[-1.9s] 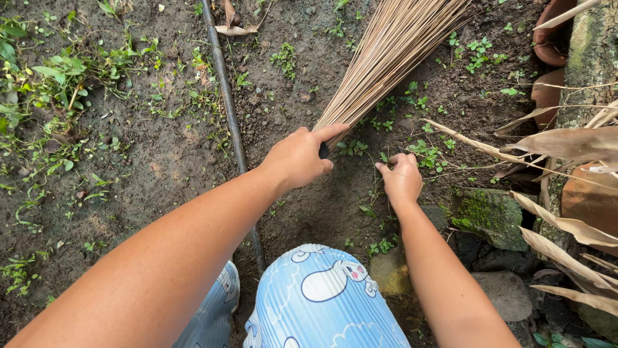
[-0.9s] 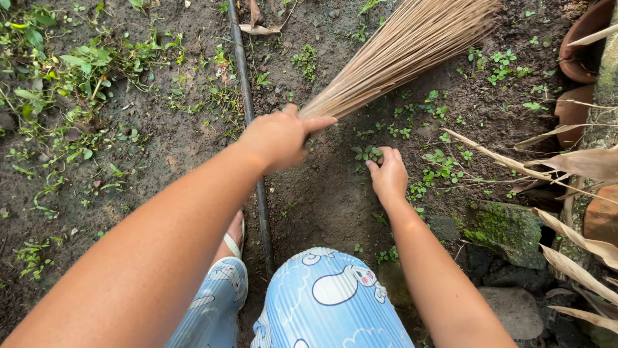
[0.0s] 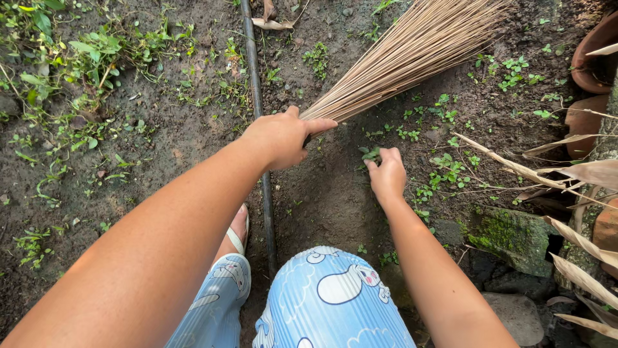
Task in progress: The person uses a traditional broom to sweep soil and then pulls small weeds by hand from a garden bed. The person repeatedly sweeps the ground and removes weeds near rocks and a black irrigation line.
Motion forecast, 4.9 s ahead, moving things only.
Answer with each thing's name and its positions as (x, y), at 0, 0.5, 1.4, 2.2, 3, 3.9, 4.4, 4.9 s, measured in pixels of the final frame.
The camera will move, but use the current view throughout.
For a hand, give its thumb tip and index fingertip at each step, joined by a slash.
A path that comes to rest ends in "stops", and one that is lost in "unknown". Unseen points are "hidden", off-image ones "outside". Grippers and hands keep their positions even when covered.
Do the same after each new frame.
straw stick broom: (402, 58) (402, 62) (404, 67) (406, 72) (405, 74) stops
leafy green weed clump: (448, 171) (448, 171) (440, 158) (442, 173) (425, 183) (425, 183) (425, 183) (420, 182)
left hand: (298, 154)/(335, 124) (301, 165)/(336, 134) (308, 177)/(345, 143) (311, 180)/(346, 146) stops
right hand: (368, 160)/(377, 157) (378, 165)/(381, 163) (424, 158)/(434, 157) (437, 187)/(445, 180) (452, 173)/(454, 172) (446, 166)/(447, 162) (431, 186)/(434, 175) (424, 187)/(426, 186)

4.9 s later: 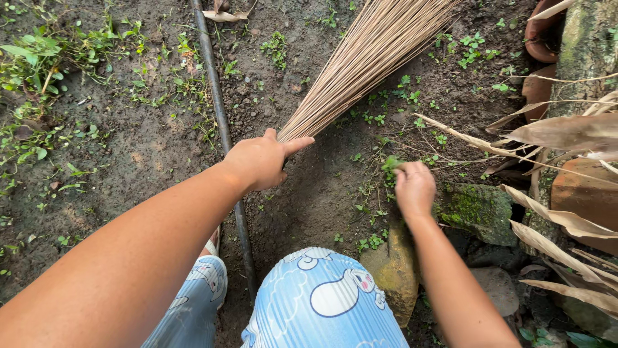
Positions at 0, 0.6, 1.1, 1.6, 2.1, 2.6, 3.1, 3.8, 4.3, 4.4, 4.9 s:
straw stick broom: (359, 61) (359, 61) (360, 61) (360, 62) (358, 61) (359, 62) (359, 62) (358, 61) (356, 59) (357, 57) (350, 35)
leafy green weed clump: (391, 166) (351, 168) stops
left hand: (280, 177)/(314, 139) (278, 179)/(312, 139) (277, 179)/(313, 140) (277, 178)/(312, 141) (277, 179)/(313, 140) (280, 180)/(313, 141) (279, 181)/(313, 141) (277, 180)/(311, 141) (275, 178)/(311, 139) (274, 178)/(311, 138) (236, 138)/(283, 105)
right hand: (397, 170)/(399, 170) (428, 164)/(438, 153) (427, 164)/(426, 162) (401, 169)/(405, 160) (388, 180)/(401, 171) (397, 179)/(398, 176) (380, 194)/(381, 191) (387, 198)/(393, 199) (410, 180)/(418, 180) (411, 178)/(416, 182) (371, 155)/(378, 145)

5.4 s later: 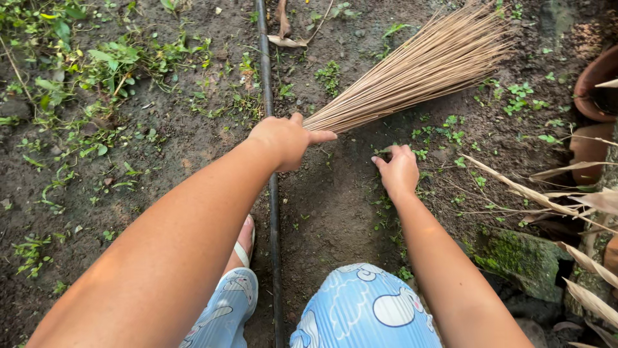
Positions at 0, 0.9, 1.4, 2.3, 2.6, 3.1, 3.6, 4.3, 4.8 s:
straw stick broom: (406, 77) (399, 77) (399, 75) (399, 80) (398, 79) (399, 81) (397, 80) (395, 80) (392, 80)
right hand: (374, 160)/(386, 156) (418, 161)/(427, 157) (418, 156)/(422, 155) (418, 153)/(422, 151) (407, 173)/(412, 172) (403, 151)/(412, 142) (406, 153)/(409, 153) (398, 149)/(403, 150) (388, 150)/(390, 149)

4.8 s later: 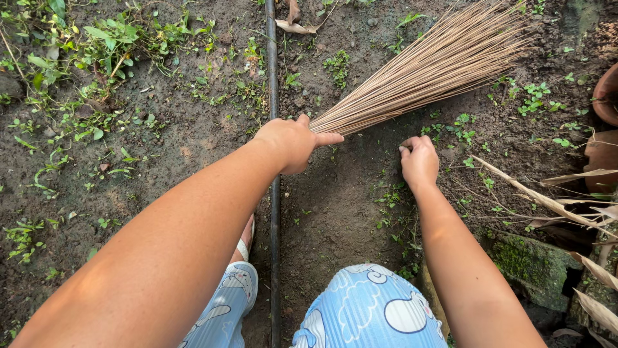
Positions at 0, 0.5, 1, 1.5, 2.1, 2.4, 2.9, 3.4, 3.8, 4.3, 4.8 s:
right hand: (402, 147)/(404, 147) (421, 144)/(428, 138) (423, 137)/(426, 137) (450, 142)/(452, 125) (451, 147)/(452, 149) (459, 151)/(464, 145) (472, 141)/(475, 141) (480, 167)/(483, 167) (457, 176)/(468, 187) (465, 158)/(470, 159) (421, 171)/(422, 168)

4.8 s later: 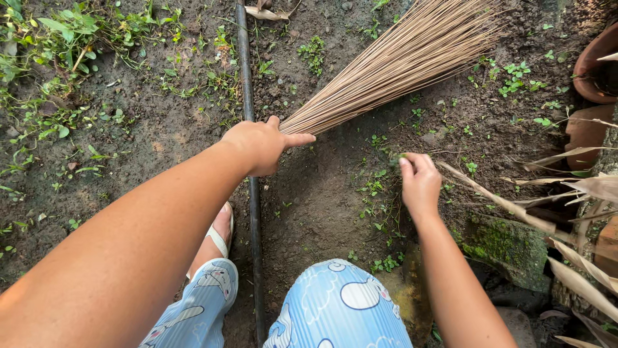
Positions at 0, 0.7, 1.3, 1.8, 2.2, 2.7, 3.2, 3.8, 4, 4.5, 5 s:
straw stick broom: (384, 70) (385, 73) (386, 72) (386, 71) (389, 71) (399, 44) outside (394, 123) outside (475, 132) outside
leafy green weed clump: (374, 186) (374, 186) (374, 186) (374, 186) (381, 184) (363, 149) (363, 149) (363, 149) hidden hidden hidden
left hand: (266, 166)/(315, 139) (269, 165)/(317, 142) (270, 163)/(317, 139) (271, 165)/(319, 138) (276, 164)/(322, 139) (290, 150)/(287, 93) (276, 133)/(239, 82) (124, 267)/(152, 193) unknown
right hand: (404, 161)/(406, 158) (469, 167)/(478, 167) (444, 186)/(459, 178) (421, 180)/(427, 171) (394, 178)/(401, 168) (390, 184)/(397, 178) (469, 242)/(454, 272) outside outside outside unknown

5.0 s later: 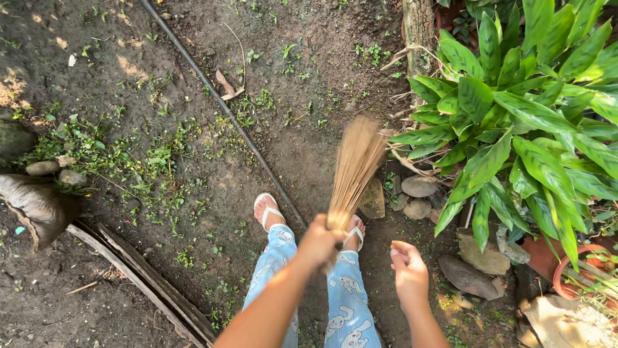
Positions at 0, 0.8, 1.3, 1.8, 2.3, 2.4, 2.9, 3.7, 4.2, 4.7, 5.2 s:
straw stick broom: (351, 179) (304, 162) (267, 173) (151, 153) (270, 198) (228, 197) (236, 221) (166, 215) (160, 194) (316, 119) (191, 88)
pale dry leaf: (233, 95) (233, 95) (186, 109) (219, 125) (249, 141) (233, 139) (221, 146) (202, 158) (245, 121) (286, 84) (86, 37)
brown dry leaf: (224, 82) (224, 82) (168, 89) (105, 98) (32, 108) (21, 107) (54, 84) stops
left hand: (344, 235)/(337, 220) (289, 192)/(293, 195) (292, 226)/(290, 217) (181, 195)/(186, 189) (267, 236)/(276, 234) (231, 231)/(236, 229) (221, 272)/(231, 267) (154, 253)/(165, 250) (198, 251)/(186, 233) (324, 173)/(325, 176) (281, 149)/(235, 138)
right hand: (394, 251)/(393, 244) (380, 241)/(379, 232) (360, 233)/(360, 225) (350, 234)/(349, 226) (342, 234)/(342, 226) (344, 235)/(343, 226) (339, 235)/(339, 226) (330, 239)/(330, 229) (333, 228)/(334, 220) (349, 172)/(349, 163) (362, 128)/(360, 122)

